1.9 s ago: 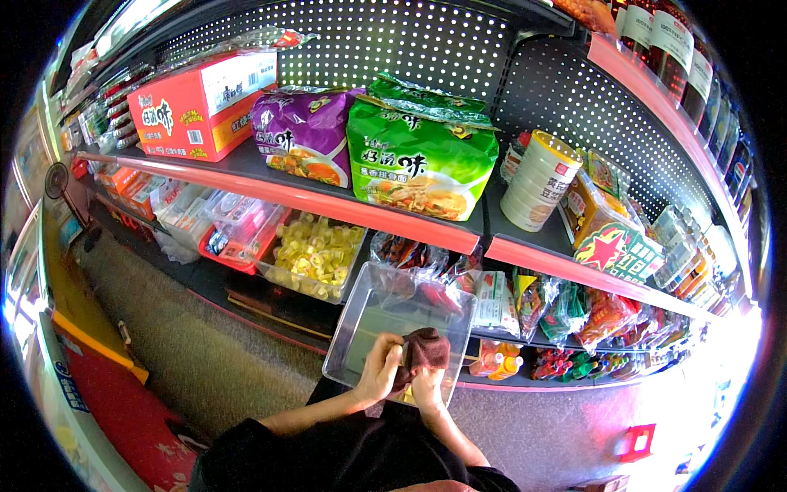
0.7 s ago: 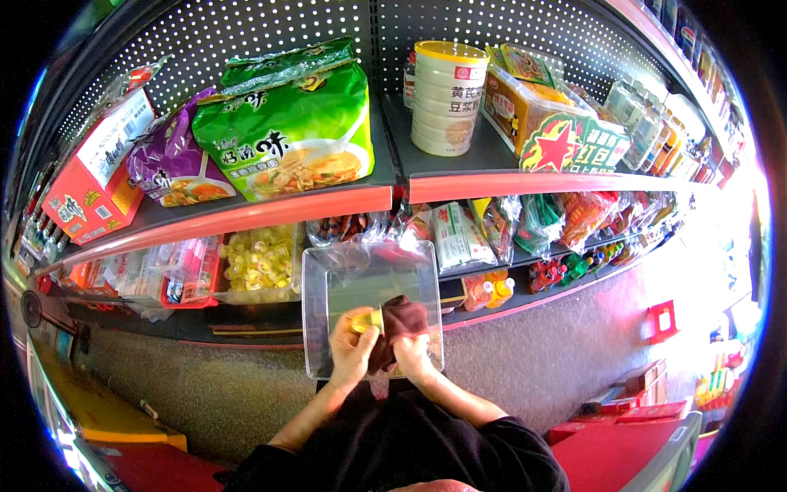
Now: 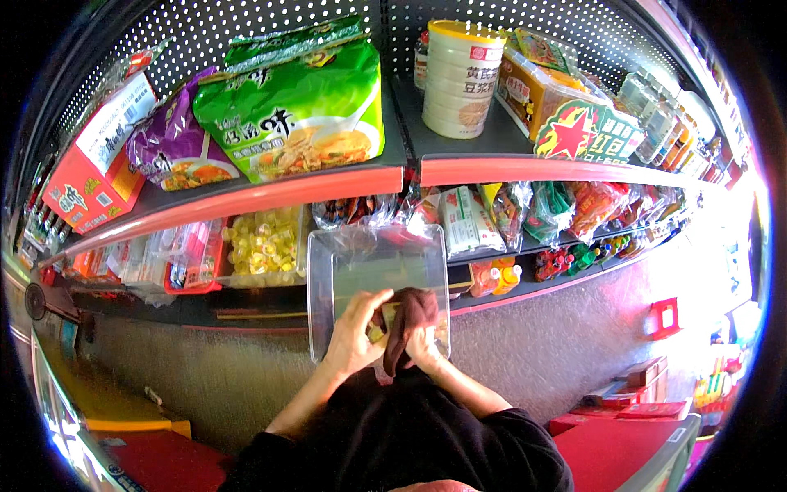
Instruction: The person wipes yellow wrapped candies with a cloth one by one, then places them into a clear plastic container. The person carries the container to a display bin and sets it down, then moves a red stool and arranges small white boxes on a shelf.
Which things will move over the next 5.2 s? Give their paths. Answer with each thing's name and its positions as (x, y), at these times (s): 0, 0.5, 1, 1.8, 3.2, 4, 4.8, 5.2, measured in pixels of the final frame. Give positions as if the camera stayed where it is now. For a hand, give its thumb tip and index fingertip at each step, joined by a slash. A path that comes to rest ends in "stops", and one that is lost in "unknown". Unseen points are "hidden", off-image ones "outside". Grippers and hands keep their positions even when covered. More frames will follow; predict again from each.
brown cloth: (409, 320) (403, 316) (397, 319) (466, 291) (410, 307) (408, 296) (414, 312) (407, 304)
yellow jelly candy cup: (376, 327) (380, 303) (328, 277) hidden hidden hidden hidden hidden
yellow jelly candy cup: hidden hidden hidden (395, 300) (383, 315) (405, 313) (386, 306) (376, 304)
left hand: (392, 328)/(391, 293) (391, 322)/(377, 290) (340, 287)/(326, 266) (404, 305)/(392, 299) (369, 291)/(393, 308) (413, 321)/(401, 299) (399, 320)/(390, 286) (393, 307)/(382, 286)
right hand: (401, 307)/(403, 300) (383, 323)/(383, 297) (406, 297)/(393, 295) (453, 309)/(446, 295) (390, 312)/(398, 292) (407, 305)/(401, 301) (405, 302)/(406, 286) (397, 307)/(393, 292)

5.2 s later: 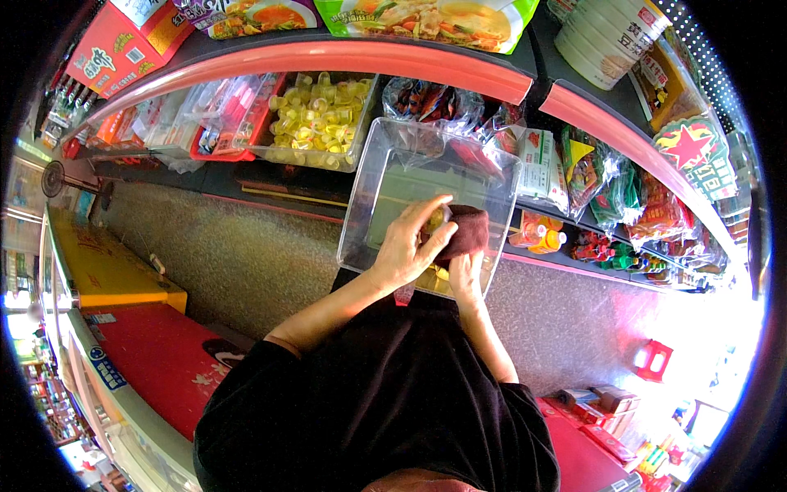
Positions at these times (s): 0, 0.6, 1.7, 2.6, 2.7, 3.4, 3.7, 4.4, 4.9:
brown cloth: (464, 231) (461, 235) (452, 247) (491, 231) (499, 232) (504, 226) (452, 228) (440, 251) (445, 241)
yellow jelly candy cup: hidden hidden hidden hidden hidden (443, 213) (442, 217) (435, 230) (424, 209)
left hand: (454, 230)/(449, 202) (433, 221)/(430, 190) (442, 241)/(441, 205) (421, 193)/(416, 178) (438, 217)/(432, 199) (446, 206)/(444, 213) (428, 195)/(449, 210) (454, 227)/(443, 217) (457, 222)/(442, 196)
right hand: (453, 230)/(452, 212) (466, 229)/(466, 210) (463, 224)/(455, 213) (529, 219)/(506, 206) (539, 225)/(517, 206) (507, 226)/(501, 211) (428, 238)/(444, 212) (446, 230)/(444, 214) (453, 225)/(451, 211)

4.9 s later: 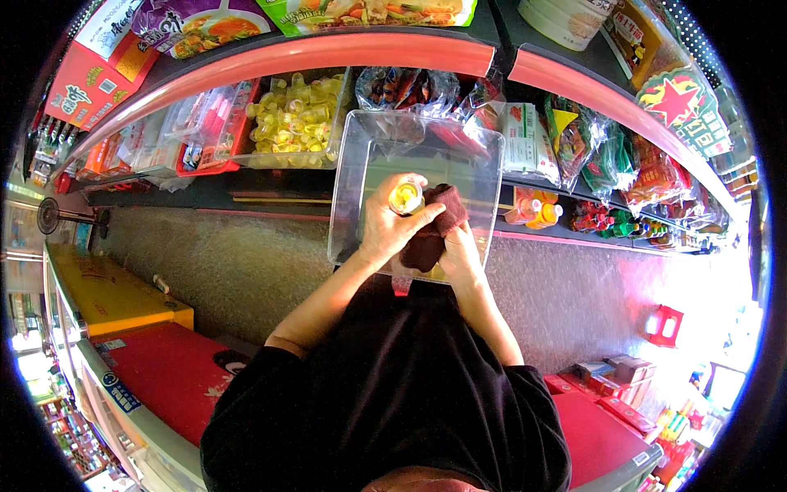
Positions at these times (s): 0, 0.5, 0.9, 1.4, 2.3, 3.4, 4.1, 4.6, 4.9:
brown cloth: (434, 226) (440, 220) (453, 218) (456, 221) (472, 203) (429, 226) (436, 227) (467, 221) (463, 226)
yellow jelly candy cup: (406, 197) (416, 208) (424, 217) (429, 223) hidden hidden hidden hidden hidden
yellow jelly candy cup: hidden hidden hidden hidden hidden hidden hidden (431, 235) (420, 201)
left hand: (441, 206)/(422, 181) (425, 219)/(426, 189) (426, 230)/(428, 198) (432, 240)/(438, 210) (325, 141)/(309, 121) (382, 182)/(417, 190) (404, 205)/(420, 208) (431, 225)/(434, 221) (408, 199)/(416, 195)
right hand: (440, 210)/(437, 196) (418, 225)/(433, 203) (445, 211)/(448, 200) (455, 209)/(452, 199) (492, 198)/(480, 179) (401, 231)/(395, 197) (407, 224)/(419, 191) (445, 220)/(453, 203) (443, 219)/(449, 196)

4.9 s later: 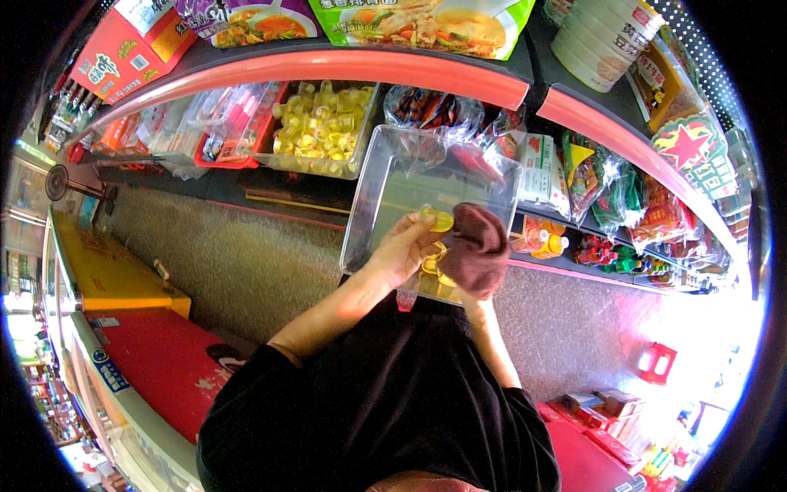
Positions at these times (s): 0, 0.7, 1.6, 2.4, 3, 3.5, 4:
brown cloth: (476, 248) (456, 247) (459, 248) (459, 250) (469, 248) (514, 241) (537, 248)
yellow jelly candy cup: (437, 220) (443, 226) hidden (438, 232) (445, 252) hidden hidden
left hand: (425, 217)/(432, 214) (442, 242)/(447, 210) (439, 240)/(436, 220) (433, 236)/(433, 215) (443, 269)/(455, 239) (355, 116)/(333, 93) (438, 254)/(437, 236)
right hand: (457, 240)/(465, 218) (464, 229)/(459, 213) (436, 245)/(445, 225) (463, 238)/(459, 226) (475, 233)/(467, 226) (496, 236)/(507, 212) (571, 248)/(544, 229)

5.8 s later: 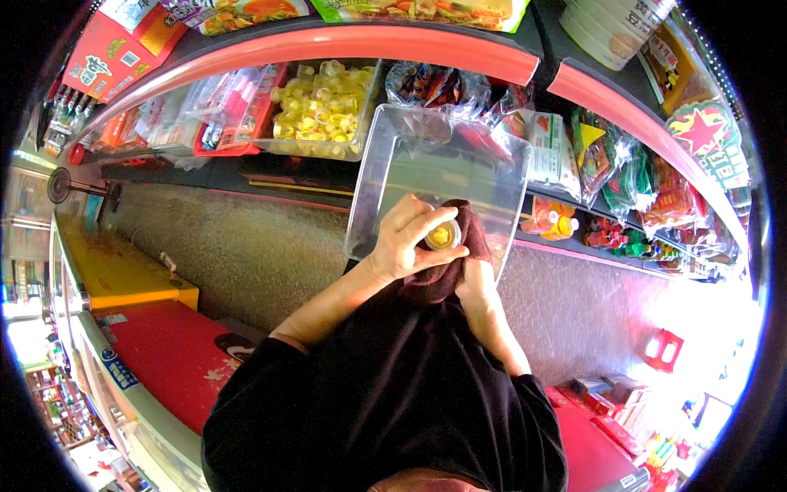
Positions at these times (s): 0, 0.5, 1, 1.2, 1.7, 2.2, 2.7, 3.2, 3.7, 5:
brown cloth: (449, 256) (446, 262) (459, 238) (461, 235) (462, 240) (462, 230) (476, 228) (483, 231) (508, 229) (487, 236)
yellow jelly candy cup: (440, 235) (442, 229) (444, 227) (445, 227) (448, 225) (435, 225) (424, 239) hidden hidden hidden
yellow jelly candy cup: hidden hidden hidden hidden hidden hidden hidden (419, 236) (423, 237) (453, 214)
left hand: (460, 246)/(453, 210) (455, 235)/(447, 202) (446, 238)/(459, 199) (451, 239)/(457, 195) (450, 242)/(452, 214) (432, 203)/(442, 214) (438, 247)/(436, 242) (336, 108)/(359, 122) (423, 242)/(425, 215) (451, 226)/(458, 207)
right hand: (471, 217)/(453, 209) (461, 218)/(446, 207) (439, 234)/(453, 211) (457, 225)/(460, 212) (474, 217)/(456, 211) (441, 229)/(457, 210) (471, 219)/(479, 209) (497, 213)/(494, 208) (534, 213)/(524, 202) (458, 228)/(482, 209)

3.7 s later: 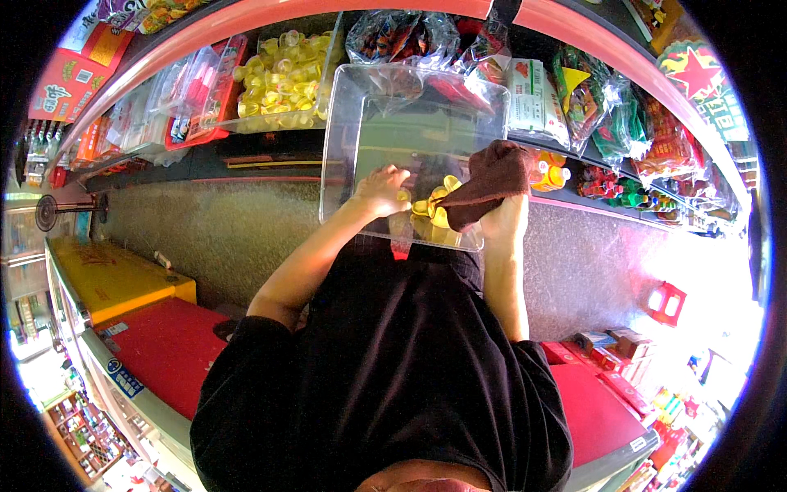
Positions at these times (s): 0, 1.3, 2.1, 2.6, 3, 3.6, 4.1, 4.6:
brown cloth: (491, 181) (467, 189) (438, 188) (458, 188) (456, 185) (457, 187) (466, 186) (502, 180)
yellow jelly candy cup: (403, 197) (425, 169) (422, 173) (421, 176) (426, 165) (424, 182) (303, 40) hidden
left hand: (404, 203)/(404, 174) (425, 182)/(432, 161) (410, 168)/(413, 170) (432, 187)/(418, 159) (428, 180)/(429, 154) (421, 194)/(418, 170) (318, 63)/(293, 54) (411, 172)/(408, 158)
right hand: (517, 161)/(505, 151) (434, 183)/(459, 161) (413, 193)/(431, 160) (433, 176)/(440, 167) (434, 180)/(452, 155) (449, 179)/(450, 167) (479, 166)/(472, 158) (535, 159)/(517, 151)

